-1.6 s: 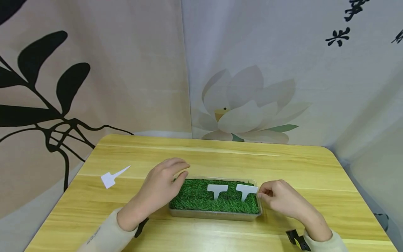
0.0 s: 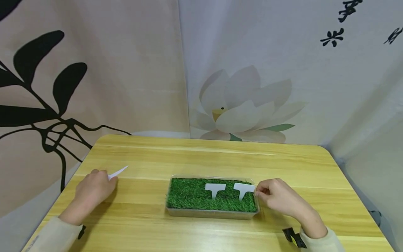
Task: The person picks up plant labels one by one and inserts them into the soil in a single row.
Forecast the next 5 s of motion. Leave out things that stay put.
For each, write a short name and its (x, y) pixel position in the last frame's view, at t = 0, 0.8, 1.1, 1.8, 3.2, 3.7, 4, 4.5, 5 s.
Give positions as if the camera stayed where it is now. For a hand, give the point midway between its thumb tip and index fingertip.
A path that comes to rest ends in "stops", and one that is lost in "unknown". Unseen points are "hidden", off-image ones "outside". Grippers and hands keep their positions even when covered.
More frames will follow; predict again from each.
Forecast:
white T-shaped plant label: (110, 176) (115, 175) (116, 176) hidden (118, 175) (124, 167) (128, 161) (132, 152) (149, 154)
left hand: (108, 182) (109, 179) (113, 174) unknown

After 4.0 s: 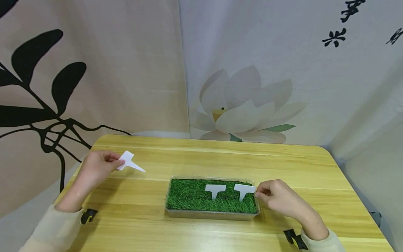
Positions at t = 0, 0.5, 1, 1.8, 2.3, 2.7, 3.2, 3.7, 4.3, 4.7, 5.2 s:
white T-shaped plant label: (128, 162) (131, 153) (148, 154) (169, 166) (176, 172) (180, 176) (181, 180) (182, 182) (182, 184) (184, 186) (185, 188)
left hand: (120, 162) (122, 154) (139, 155) (159, 167) (167, 172) (172, 175) (174, 178) (175, 179) (176, 181) (178, 183) (180, 184)

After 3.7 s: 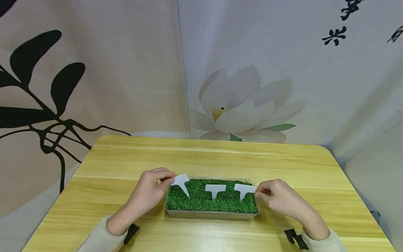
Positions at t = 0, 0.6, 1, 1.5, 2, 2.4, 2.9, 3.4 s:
white T-shaped plant label: (181, 182) (182, 184) (184, 186) (185, 188) stops
left hand: (174, 179) (176, 182) (177, 183) (180, 184) (181, 186) (182, 185) (180, 183) (180, 181)

